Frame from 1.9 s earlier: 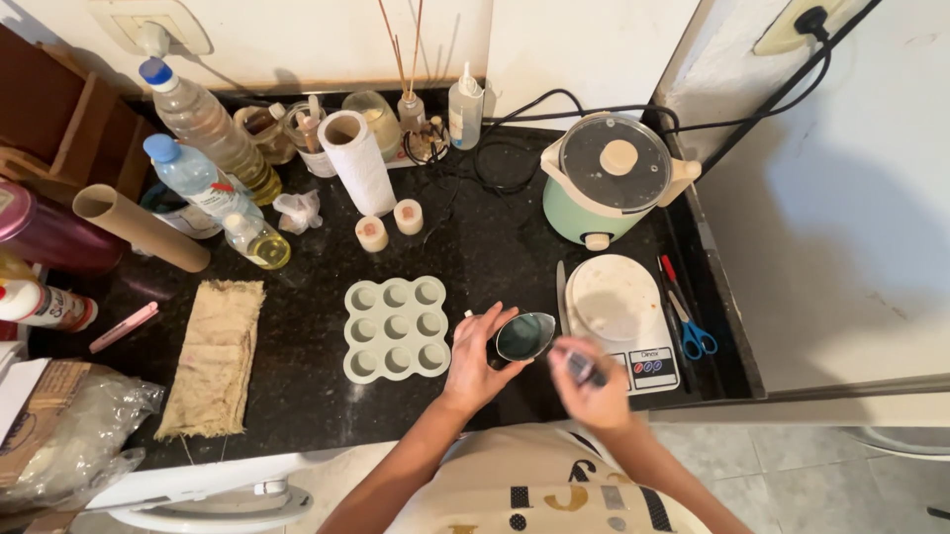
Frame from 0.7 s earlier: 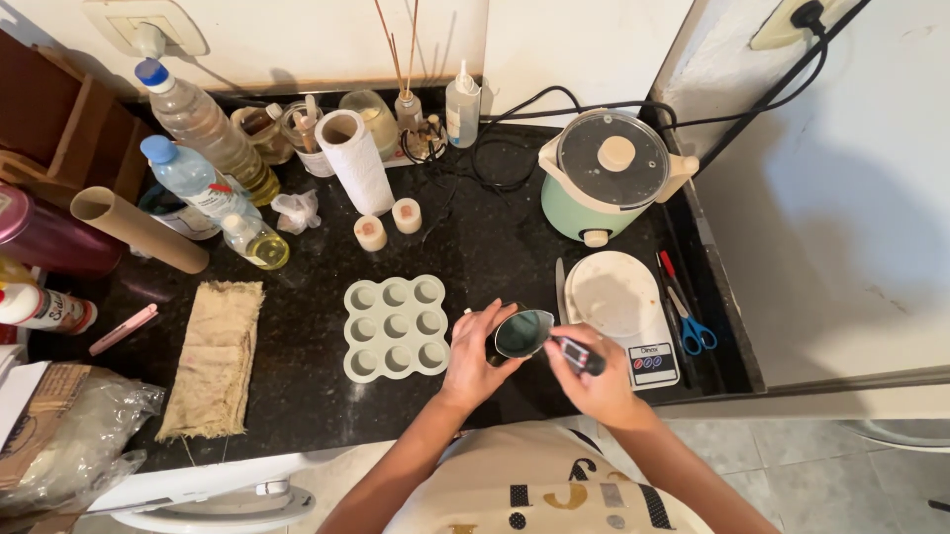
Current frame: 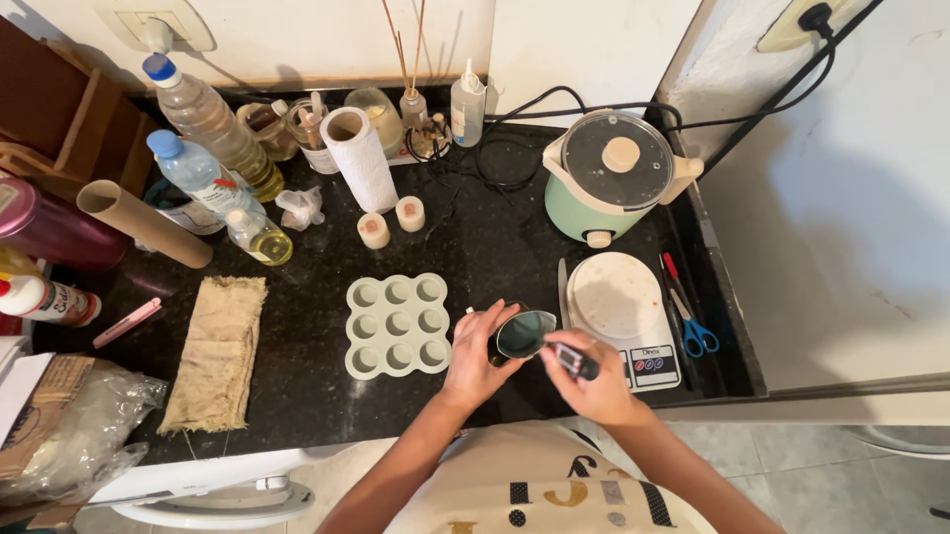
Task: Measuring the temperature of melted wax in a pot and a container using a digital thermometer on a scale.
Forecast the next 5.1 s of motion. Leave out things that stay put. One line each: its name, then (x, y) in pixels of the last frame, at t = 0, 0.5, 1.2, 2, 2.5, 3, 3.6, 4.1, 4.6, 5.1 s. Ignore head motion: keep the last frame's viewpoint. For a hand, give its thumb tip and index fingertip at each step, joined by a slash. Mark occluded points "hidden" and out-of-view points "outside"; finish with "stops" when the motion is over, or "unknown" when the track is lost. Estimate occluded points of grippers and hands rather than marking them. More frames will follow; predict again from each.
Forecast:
small metal pouring pitcher: (522, 335) (520, 333) (522, 332) (521, 329) (517, 329) (518, 326) (524, 328) (522, 327) (516, 335) (552, 386)
digital probe thermometer: (573, 359) (579, 351) (585, 350) (563, 343) (553, 313) (591, 315) (579, 311) (586, 313) (587, 318) (627, 383)
left hand: (527, 356)/(502, 299) (526, 355)/(499, 299) (529, 355)/(501, 297) (526, 352)/(498, 295) (531, 348)/(490, 296) (535, 348)/(487, 298) (541, 349)/(490, 303) (543, 346)/(486, 308) (531, 351)/(481, 309) (570, 419)/(525, 342)
right hand: (546, 353)/(545, 342) (554, 347)/(552, 338) (558, 340)/(557, 332) (541, 340)/(537, 328) (533, 325)/(536, 318) (563, 331)/(559, 311) (558, 321)/(552, 302) (566, 324)/(556, 307) (565, 330)/(555, 314) (594, 385)/(598, 369)

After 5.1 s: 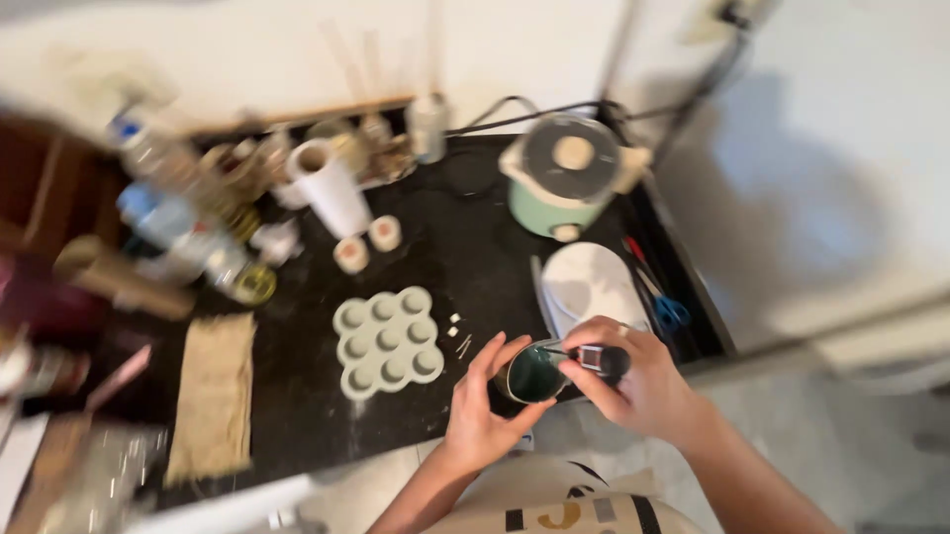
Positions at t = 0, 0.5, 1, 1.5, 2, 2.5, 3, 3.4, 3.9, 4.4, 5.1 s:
small metal pouring pitcher: (531, 372) (506, 423) (445, 442) (385, 444) (391, 488) (393, 493) (389, 497) (392, 470) (408, 458) (410, 461) (419, 457)
digital probe thermometer: (595, 357) (600, 415) (507, 397) (425, 444) (474, 469) (506, 485) (496, 514) (532, 500) (531, 507) (533, 509) (538, 492)
left hand: (553, 400)/(501, 336) (521, 452)/(462, 380) (467, 470)/(387, 389) (431, 459)/(325, 397) (424, 505)/(315, 455) (418, 519)/(318, 453) (422, 518)/(318, 456) (423, 480)/(312, 459) (435, 471)/(338, 441) (437, 474)/(340, 445) (444, 470)/(350, 441)
right hand: (567, 364)/(568, 349) (554, 425)/(558, 414) (464, 421)/(474, 416) (380, 480)/(375, 474) (430, 505)/(422, 502) (444, 512)/(435, 498) outside/(420, 525) (470, 496)/(469, 483) (467, 496)/(455, 485) (474, 499)/(462, 488) (478, 488)/(473, 474)

